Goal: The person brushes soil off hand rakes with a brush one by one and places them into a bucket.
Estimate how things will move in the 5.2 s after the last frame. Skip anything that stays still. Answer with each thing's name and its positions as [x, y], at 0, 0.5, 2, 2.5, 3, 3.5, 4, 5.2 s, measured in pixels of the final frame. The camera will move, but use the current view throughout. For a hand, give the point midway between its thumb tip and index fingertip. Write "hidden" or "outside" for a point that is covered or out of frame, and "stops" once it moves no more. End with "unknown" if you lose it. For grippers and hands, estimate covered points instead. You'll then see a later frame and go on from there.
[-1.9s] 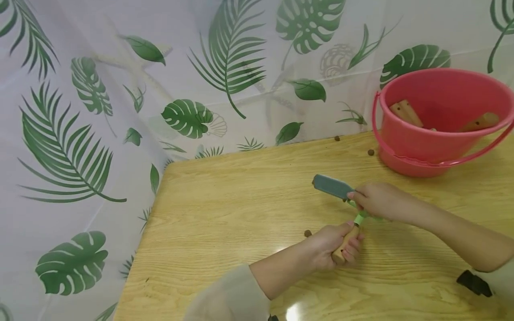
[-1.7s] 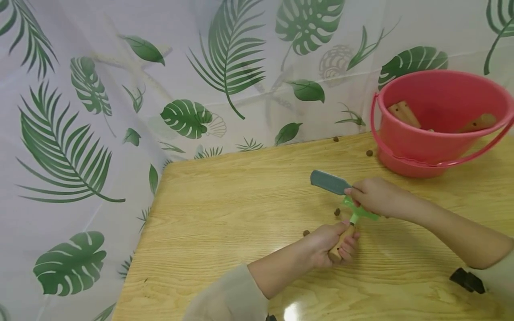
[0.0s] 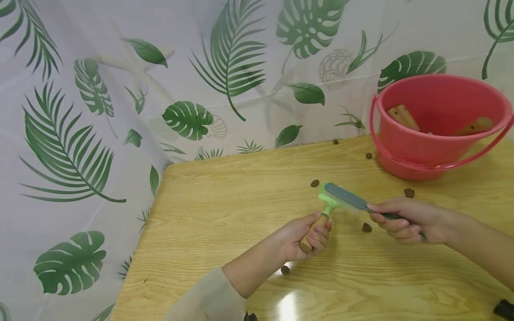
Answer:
gray-blue cleaning brush: [370, 209] [361, 215] [356, 210] [361, 199] [371, 190] [369, 195] [364, 202] [355, 211]
right hand: [376, 210] [364, 211] [356, 211] [362, 202] [369, 195] [367, 199] [367, 203] [357, 212]

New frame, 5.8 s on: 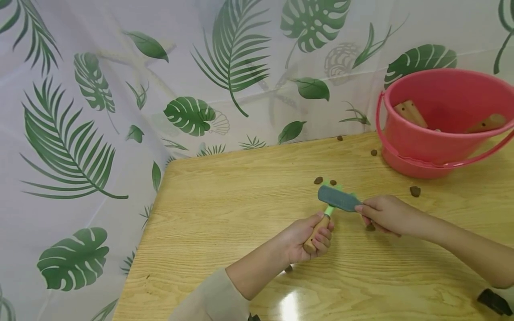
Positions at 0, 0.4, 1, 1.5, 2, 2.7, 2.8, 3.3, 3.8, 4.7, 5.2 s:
green hand rake with wooden handle: [328, 215] [327, 212] [325, 212] [320, 217] [311, 211] [307, 212] [307, 211] [308, 206] [310, 200] stops
gray-blue cleaning brush: [360, 207] [358, 204] [358, 201] [379, 182] [390, 177] [385, 179] [384, 180] [373, 188] [353, 199] [349, 200] [360, 194]
left hand: [329, 214] [329, 213] [327, 213] [324, 217] [315, 216] [308, 217] [306, 216] [306, 209] [308, 201] stops
right hand: [360, 211] [359, 208] [362, 204] [379, 188] [384, 183] [379, 188] [379, 188] [368, 193] [350, 202] [347, 204] [357, 195]

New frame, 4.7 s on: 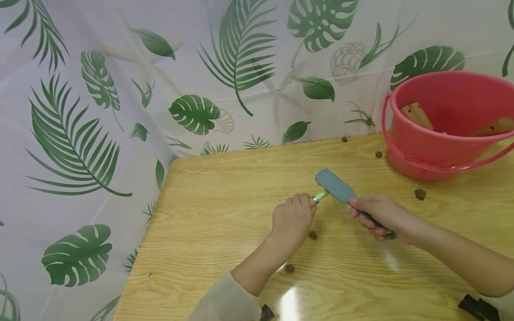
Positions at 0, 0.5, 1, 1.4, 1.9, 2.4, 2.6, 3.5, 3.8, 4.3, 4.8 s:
green hand rake with wooden handle: [316, 199] [316, 199] [313, 199] [312, 198] [309, 189] [307, 189] [307, 190] [306, 192] [307, 193] [311, 194] [312, 197]
gray-blue cleaning brush: [354, 202] [366, 195] [367, 194] [368, 194] [366, 191] [371, 188] [376, 182] [363, 171] [355, 182] [344, 197] [350, 200]
left hand: [313, 201] [313, 200] [311, 199] [311, 199] [310, 190] [308, 190] [307, 192] [304, 196] [304, 198] [309, 198] [309, 202]
right hand: [352, 205] [362, 196] [373, 192] [373, 193] [370, 190] [374, 186] [376, 179] [364, 171] [353, 184] [343, 200] [347, 202]

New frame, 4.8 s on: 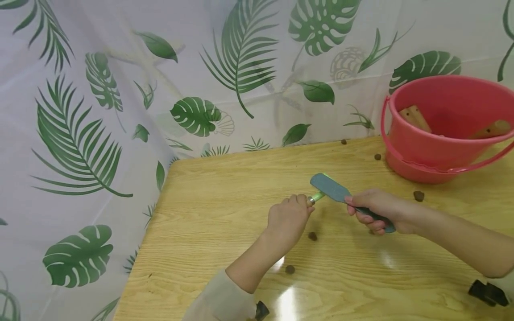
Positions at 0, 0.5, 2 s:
gray-blue cleaning brush: [350, 202] [358, 195] [367, 206]
left hand: [310, 204] [310, 203] [312, 193]
right hand: [347, 203] [354, 196] [370, 202]

